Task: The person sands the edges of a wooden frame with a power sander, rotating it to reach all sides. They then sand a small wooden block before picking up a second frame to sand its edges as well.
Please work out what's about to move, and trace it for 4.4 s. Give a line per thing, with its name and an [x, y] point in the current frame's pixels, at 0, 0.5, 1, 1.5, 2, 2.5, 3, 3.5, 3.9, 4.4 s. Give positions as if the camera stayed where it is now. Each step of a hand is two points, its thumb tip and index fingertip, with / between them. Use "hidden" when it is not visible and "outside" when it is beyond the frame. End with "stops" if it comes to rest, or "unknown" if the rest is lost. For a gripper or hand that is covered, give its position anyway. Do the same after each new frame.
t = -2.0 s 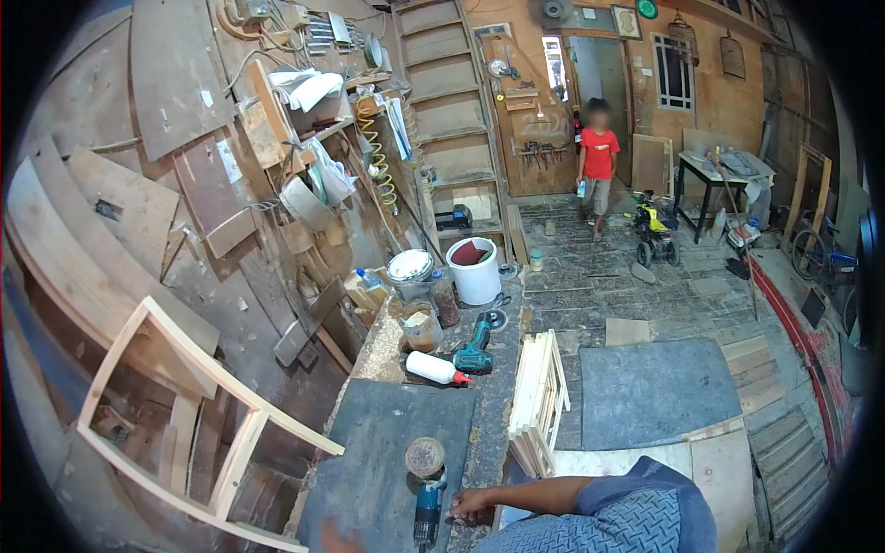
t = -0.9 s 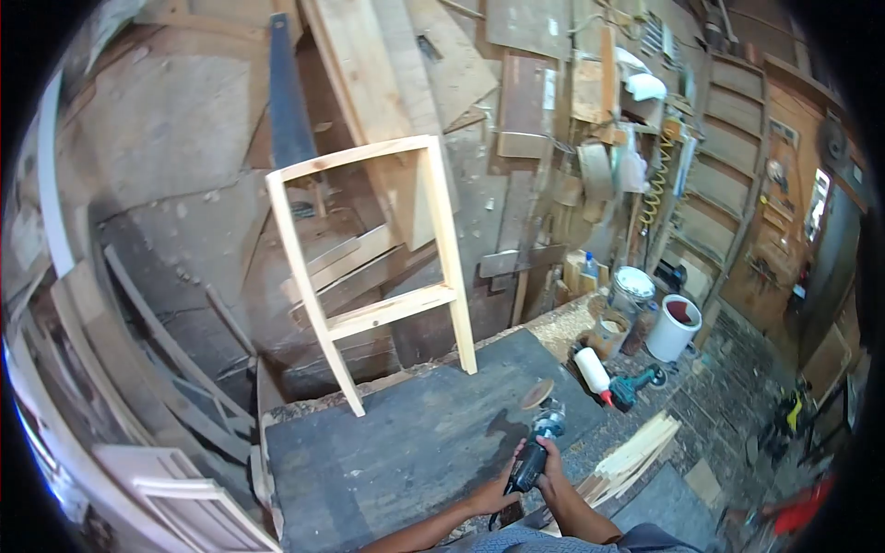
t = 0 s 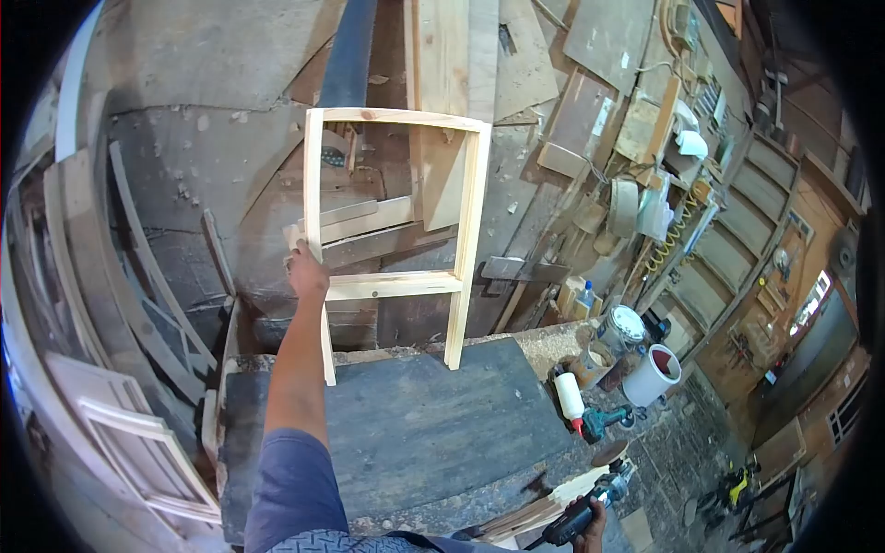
teal angle grinder with sanding disc: [588, 506] [614, 460] [604, 438] [535, 449] [464, 455] [440, 466] [438, 469] [493, 436] [511, 413] [499, 419]
pale wooden frame with knotted crossbar: [393, 288] [413, 319] [413, 464] [409, 462] [412, 467] [418, 469] stops
left hand: [319, 265]/[303, 244] [349, 283]/[319, 269] [496, 380]/[473, 359] [456, 428]/[425, 405] [437, 448]/[403, 445] [443, 448]/[409, 446] [445, 449]/[412, 454] [435, 445]/[408, 448] [435, 445]/[408, 447] [428, 449]/[406, 451]
right hand: [594, 498]/[582, 498] [623, 452]/[608, 451] [616, 428]/[598, 427] [546, 469]/[543, 444] [482, 478]/[484, 440] [464, 488]/[460, 448] [465, 491]/[459, 451] [508, 454]/[511, 421] [523, 435]/[529, 406] [511, 441]/[519, 408]

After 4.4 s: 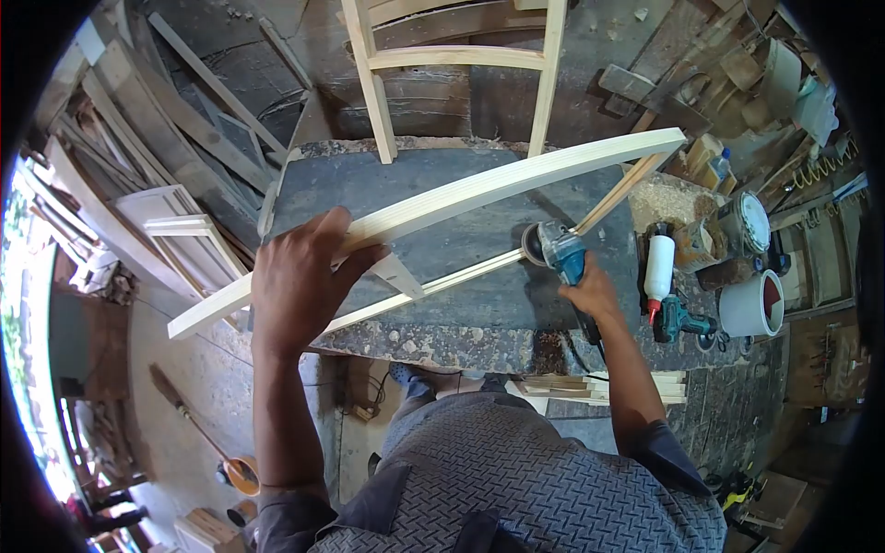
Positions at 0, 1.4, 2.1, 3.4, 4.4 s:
teal angle grinder with sanding disc: [564, 256] [510, 278] [564, 263] [554, 275] [379, 312]
pale wooden frame with knotted crossbar: [394, 272] [374, 315] [370, 301] [384, 300] [246, 292]
left hand: [374, 252]/[335, 245] [378, 271]/[337, 234] [382, 265]/[346, 224] [383, 261]/[343, 226] [211, 279]/[216, 254]
right hand: [563, 289]/[590, 251] [506, 314]/[514, 271] [563, 298]/[585, 255] [555, 313]/[580, 267] [379, 350]/[403, 304]

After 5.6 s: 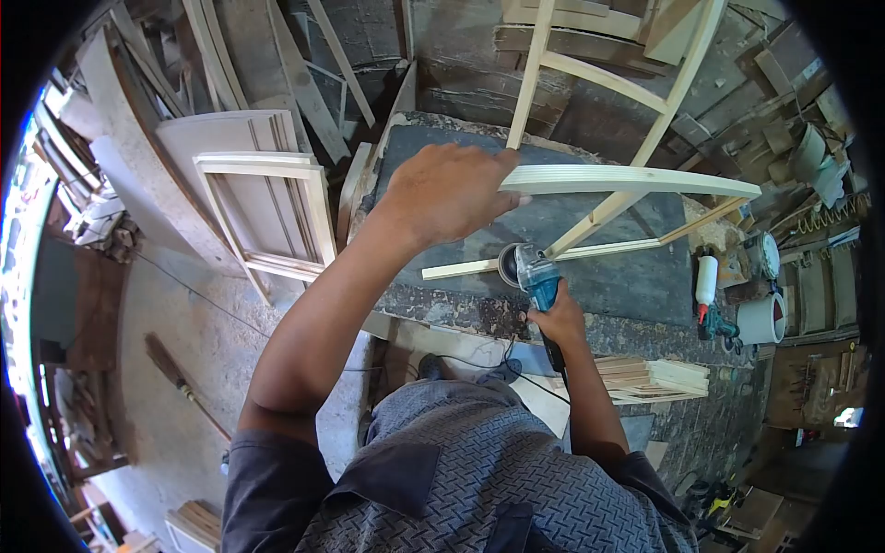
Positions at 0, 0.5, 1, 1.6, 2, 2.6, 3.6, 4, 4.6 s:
teal angle grinder with sanding disc: [538, 281] [541, 274] [457, 286] [533, 278] [466, 282] [610, 372] [597, 314] [569, 291] [623, 293]
pale wooden frame with knotted crossbar: [595, 221] [597, 219] [584, 228] [593, 229] [597, 232] [587, 218] [677, 209] [686, 218] [689, 210]
left hand: [523, 201]/[500, 171] [523, 201]/[499, 169] [523, 208]/[499, 180] [525, 206]/[499, 179] [526, 212]/[501, 181] [525, 227]/[518, 195] [702, 225]/[680, 199] [687, 233]/[668, 197] [688, 224]/[661, 192]
right hand: [531, 314]/[561, 280] [533, 308]/[561, 274] [467, 321]/[485, 281] [529, 312]/[559, 274] [477, 319]/[499, 277] [590, 406]/[617, 377] [587, 351]/[613, 319] [567, 329]/[589, 293] [611, 323]/[639, 300]

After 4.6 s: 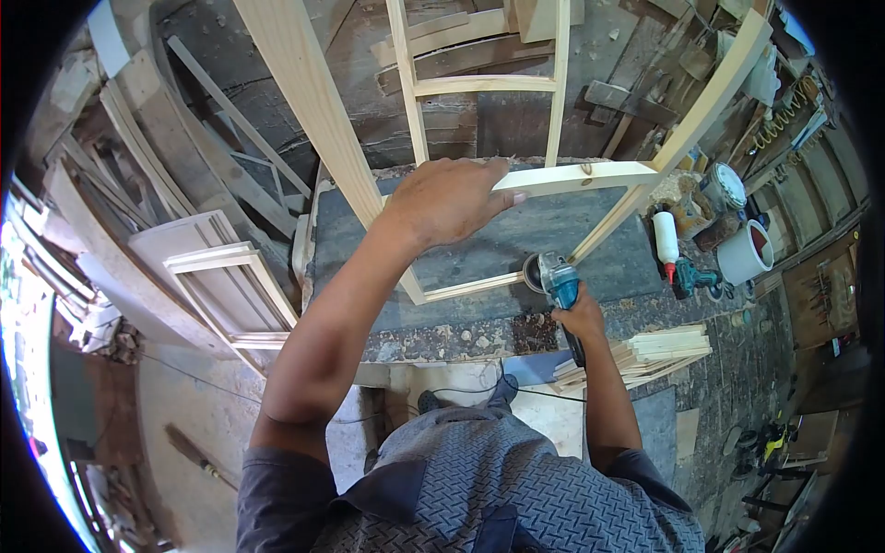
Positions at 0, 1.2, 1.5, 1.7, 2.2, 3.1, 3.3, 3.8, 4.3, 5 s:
teal angle grinder with sanding disc: [559, 283] [470, 296] [458, 300] [459, 304] [540, 294] [504, 297] [478, 315] [556, 361] [545, 354] [524, 341]
pale wooden frame with knotted crossbar: [526, 182] [519, 186] [513, 188] [511, 185] [514, 181] [517, 183] [526, 188] [554, 139] [537, 233] [523, 235]
left hand: [522, 197]/[493, 177] [518, 197]/[492, 183] [515, 196]/[487, 186] [516, 196]/[490, 185] [518, 191]/[489, 179] [514, 200]/[491, 180] [498, 215]/[509, 180] [426, 188]/[405, 174] [523, 208]/[507, 179] [332, 269]/[312, 235]
right hand: [554, 316]/[581, 284] [477, 331]/[496, 291] [465, 333]/[483, 291] [468, 339]/[485, 293] [538, 325]/[562, 291] [504, 329]/[530, 293] [489, 348]/[505, 306] [549, 397]/[570, 364] [540, 389]/[566, 349] [523, 378]/[544, 333]

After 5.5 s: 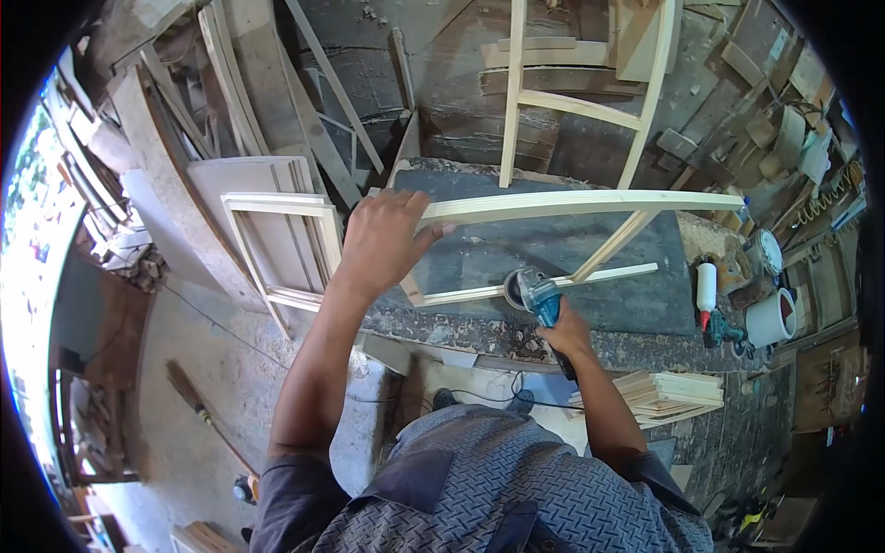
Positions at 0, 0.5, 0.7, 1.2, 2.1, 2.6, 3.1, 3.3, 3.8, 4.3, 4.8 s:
teal angle grinder with sanding disc: [541, 300] [472, 299] [462, 300] [464, 302] [566, 292] [476, 299] [484, 303] [552, 301] [477, 311] [630, 328] [640, 279]
pale wooden frame with knotted crossbar: [613, 243] [600, 241] [596, 239] [595, 236] [608, 235] [585, 242] [587, 240] [582, 238] [601, 241] [633, 234] [652, 227]
left hand: [445, 228]/[417, 210] [396, 224]/[417, 201] [393, 225]/[425, 191] [391, 222]/[437, 172] [394, 222]/[431, 187] [394, 227]/[428, 192] [395, 224]/[431, 189] [394, 223]/[428, 186] [404, 230]/[429, 186] [459, 226]/[455, 185] [616, 203]/[579, 186]
right hand: [539, 331]/[563, 297] [478, 333]/[498, 291] [469, 334]/[488, 291] [472, 335]/[491, 293] [559, 322]/[585, 294] [482, 332]/[502, 291] [492, 337]/[510, 294] [547, 335]/[571, 300] [485, 347]/[501, 306] [623, 356]/[648, 327] [641, 309]/[651, 283]

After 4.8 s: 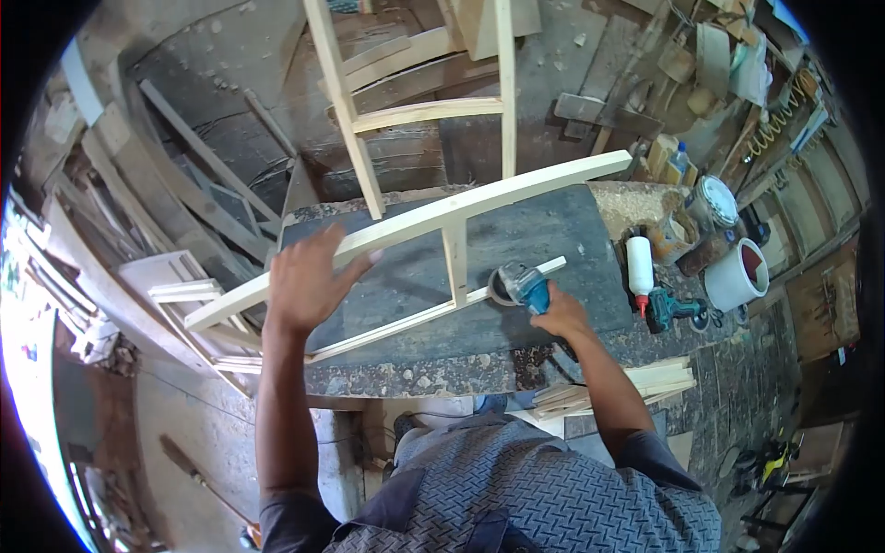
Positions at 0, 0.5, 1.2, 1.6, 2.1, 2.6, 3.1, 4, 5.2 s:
teal angle grinder with sanding disc: [528, 289] [552, 282] [504, 298] [575, 282] [529, 296] [643, 291] [651, 384] [550, 413] [463, 455]
pale wooden frame with knotted crossbar: [455, 260] [462, 255] [458, 256] [459, 255] [470, 259] [460, 180] [460, 262] outside [511, 542]
left hand: [379, 254]/[338, 246] [379, 249]/[342, 245] [374, 248]/[337, 247] [375, 245]/[340, 242] [420, 244]/[391, 216] [478, 48]/[431, 20] [196, 199]/[250, 194] outside/[339, 539] outside/[327, 533]
right hand: [533, 326]/[548, 289] [550, 312]/[571, 278] [513, 330]/[528, 290] [574, 312]/[595, 279] [539, 330]/[555, 293] [629, 315]/[642, 291] [628, 416]/[650, 383] [545, 462]/[594, 399] [487, 493]/[507, 431]

